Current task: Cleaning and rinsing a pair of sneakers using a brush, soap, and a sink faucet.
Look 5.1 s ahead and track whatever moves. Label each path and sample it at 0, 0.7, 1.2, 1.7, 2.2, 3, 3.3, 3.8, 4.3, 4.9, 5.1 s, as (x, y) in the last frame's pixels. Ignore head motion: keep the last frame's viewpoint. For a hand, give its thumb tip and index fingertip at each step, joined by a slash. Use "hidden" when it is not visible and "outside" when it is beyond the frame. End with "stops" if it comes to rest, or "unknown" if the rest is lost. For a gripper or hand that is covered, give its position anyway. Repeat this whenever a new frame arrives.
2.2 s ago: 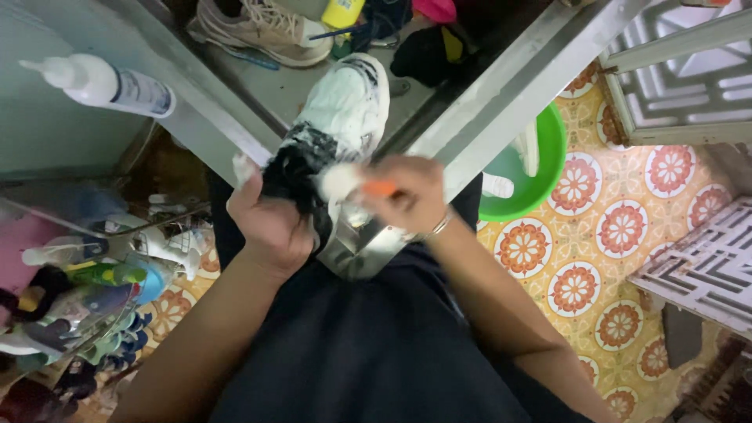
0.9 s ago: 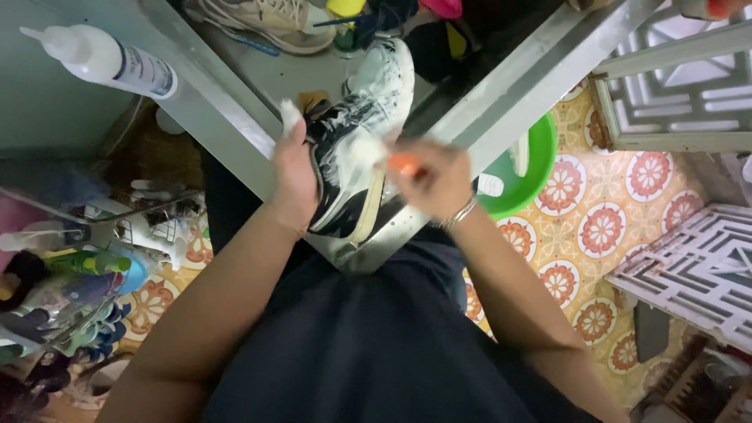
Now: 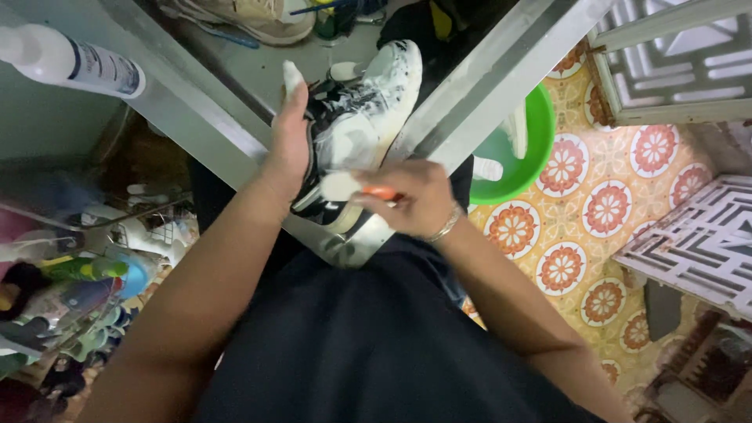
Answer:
black and white soapy sneaker: (358, 127) (355, 128) (355, 130) (362, 132) (368, 129) (330, 122) (269, 123) (273, 138) (320, 143) (337, 153) (339, 144)
orange-handled brush with white head: (367, 190) (399, 143) (371, 169) (414, 137) (372, 180) (418, 117) (354, 99) (371, 100) (392, 102) (388, 135) (362, 172)
left hand: (298, 78)/(338, 76) (314, 68)/(362, 72) (318, 70)/(354, 73) (325, 74)/(368, 81) (322, 69)/(372, 79) (258, 92)/(291, 85) (233, 157)/(248, 139) (276, 191)/(276, 151) (314, 180)/(318, 157) (335, 174)/(347, 153) (337, 171)/(345, 151)
right hand: (360, 194)/(364, 172) (383, 169)/(385, 147) (368, 176)/(375, 155) (391, 166)/(394, 151) (380, 167)/(387, 160) (415, 129)/(421, 114) (381, 125)/(357, 110) (334, 149)/(327, 143) (398, 123)/(393, 105) (370, 154)/(379, 141) (358, 171)/(365, 150)

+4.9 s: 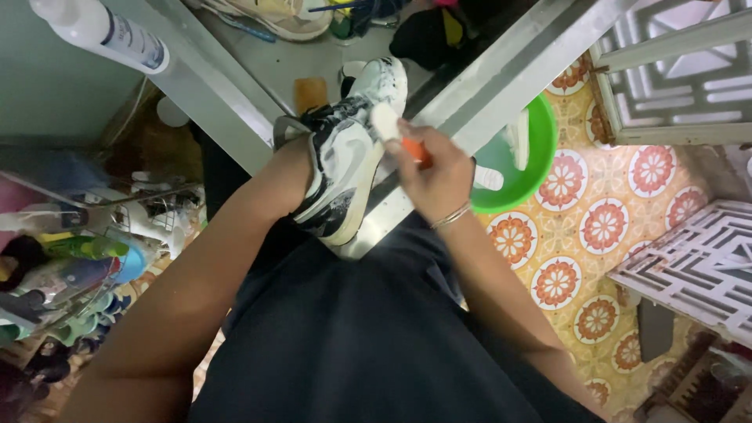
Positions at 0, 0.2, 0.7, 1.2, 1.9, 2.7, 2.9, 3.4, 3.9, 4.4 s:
black and white soapy sneaker: (350, 153) (352, 144) (352, 143) (353, 153) (365, 146) (366, 160) (369, 153) (360, 146) (358, 144) (322, 108)
orange-handled brush with white head: (402, 139) (375, 172) (366, 170) (401, 140) (357, 184) (398, 141) (373, 188) (366, 193) (408, 157) (380, 192)
left hand: (347, 174)/(359, 154) (349, 171)/(357, 152) (348, 169)/(358, 149) (350, 174)/(358, 163) (354, 184)/(356, 165) (358, 174)/(366, 159) (356, 181)/(362, 157) (355, 170)/(367, 148) (347, 168)/(355, 146) (369, 161)/(361, 130)
right hand: (383, 155)/(393, 144) (371, 170)/(379, 151) (364, 172)/(369, 158) (383, 156)/(385, 150) (354, 184)/(357, 162) (385, 166)/(382, 147) (371, 191)/(367, 175) (365, 193)/(365, 176) (393, 175)/(393, 160) (384, 185)/(386, 171)

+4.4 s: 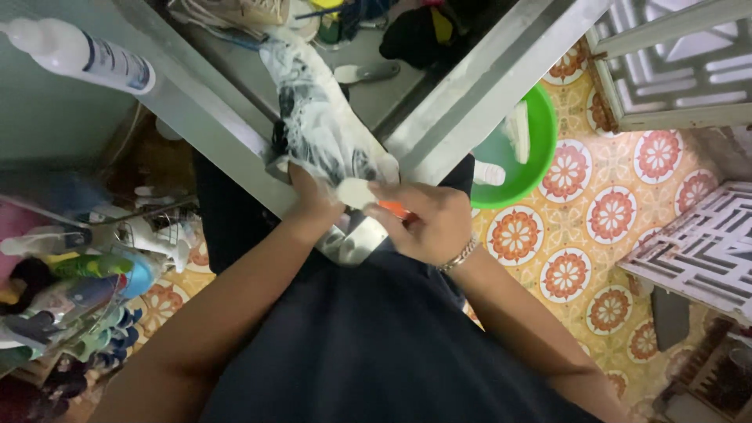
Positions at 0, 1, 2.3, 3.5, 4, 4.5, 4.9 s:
black and white soapy sneaker: (320, 120) (315, 137) (352, 141) (341, 151) (348, 160) (343, 151) (347, 128)
orange-handled brush with white head: (381, 204) (414, 191) (417, 163) (411, 149) (430, 147) (373, 190) (419, 167)
left hand: (369, 170)/(359, 140) (390, 160)/(376, 144) (349, 115)/(368, 113) (316, 127)/(351, 115) (317, 132)/(361, 127) (317, 125)/(366, 136) (334, 142)/(391, 152)
right hand: (385, 197)/(386, 182) (409, 193)/(418, 177) (403, 172)/(413, 153) (390, 167)/(393, 144) (410, 165)/(413, 140) (380, 180)/(379, 163) (399, 183)/(405, 160)

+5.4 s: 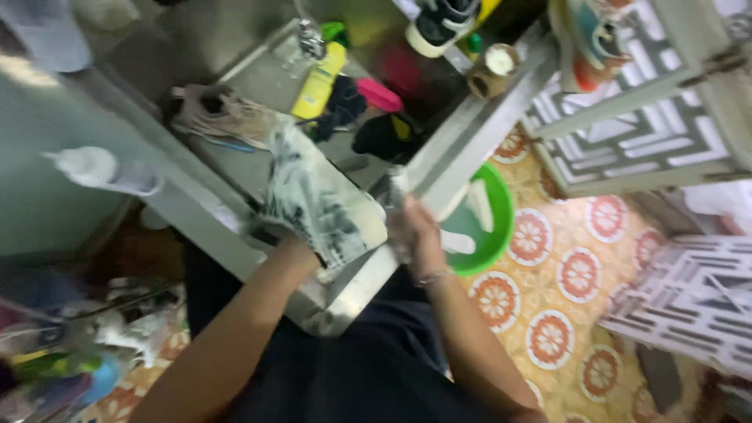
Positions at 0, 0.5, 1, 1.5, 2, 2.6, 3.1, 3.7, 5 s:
black and white soapy sneaker: (315, 197) (362, 176) (276, 153) (287, 165) (295, 162) (331, 172) (337, 178) stops
orange-handled brush with white head: (399, 206) (402, 197) (405, 188) (508, 62) (547, 72) (387, 203) (359, 244) (360, 243) (367, 231)
left hand: (348, 217)/(380, 214) (322, 228)/(338, 219) (245, 182)/(275, 175) (247, 157)/(283, 151) (255, 144)/(295, 141) (321, 154)/(331, 172) (317, 160)/(323, 160) (316, 155)/(325, 171) (311, 154)/(324, 177)
right hand: (411, 199)/(396, 212) (400, 214)/(375, 202) (406, 195)/(408, 176) (512, 68)/(516, 65) (559, 80)/(558, 74) (382, 214)/(386, 200) (367, 243)/(361, 240) (364, 242)/(365, 236) (364, 237)/(374, 228)

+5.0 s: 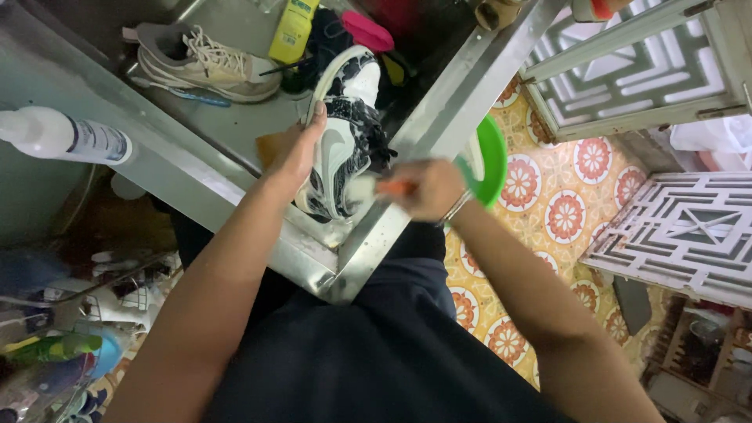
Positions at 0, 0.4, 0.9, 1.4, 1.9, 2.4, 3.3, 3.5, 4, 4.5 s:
black and white soapy sneaker: (344, 136) (346, 126) (340, 120) (342, 120) (343, 117) (333, 115) (284, 92) (277, 86) (303, 109) (335, 118)
orange-handled brush with white head: (385, 187) (391, 170) (362, 192) (385, 156) (373, 194) (479, 124) hidden hidden (393, 177) (362, 200)
left hand: (318, 105)/(330, 133) (315, 104)/(326, 133) (308, 98)/(324, 127) (306, 102)/(321, 123) (302, 101)/(323, 123) (296, 100)/(313, 118) (232, 112)/(265, 83) (223, 108)/(256, 75) (253, 102)/(295, 89) (293, 109)/(308, 109)
right hand: (382, 193)/(392, 184) (373, 178)/(381, 165) (360, 195)/(366, 182) (374, 176)/(375, 166) (372, 193)/(372, 187) (479, 138)/(488, 126) (258, 117)/(296, 91) (295, 136)/(312, 111) (400, 182)/(398, 160) (367, 202)/(367, 194)

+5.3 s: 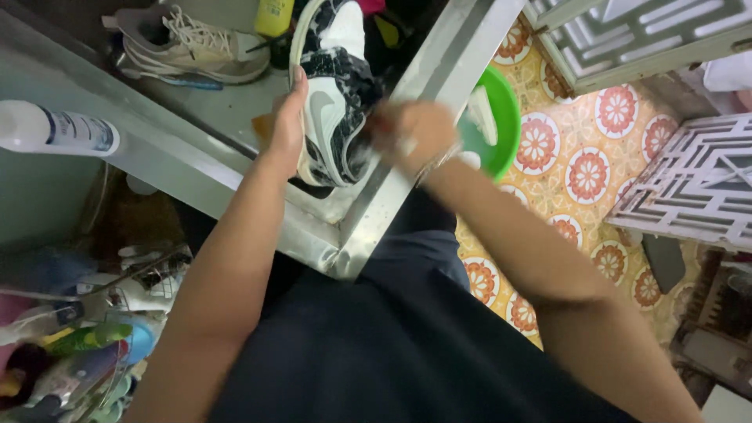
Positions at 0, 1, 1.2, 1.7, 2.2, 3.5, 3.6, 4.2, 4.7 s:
black and white soapy sneaker: (335, 92) (334, 90) (333, 92) (326, 97) (321, 95) (268, 109) (255, 118) (264, 211) (298, 200)
orange-handled brush with white head: (376, 132) (376, 171) (383, 146) (382, 183) (374, 185) (479, 60) outside outside (425, 164)
left hand: (296, 71)/(323, 77) (294, 78)/(307, 109) (292, 80)/(305, 100) (288, 109)/(289, 89) (285, 111)/(286, 96) (255, 135)/(266, 133) (256, 167)/(265, 186) (270, 237)/(258, 188) (291, 258)/(237, 215)
right hand: (375, 131)/(378, 119) (369, 173)/(379, 162) (380, 140)/(383, 128) (369, 188)/(379, 184) (366, 185)/(371, 183) (478, 71)/(484, 58) outside outside (429, 178)/(424, 157)

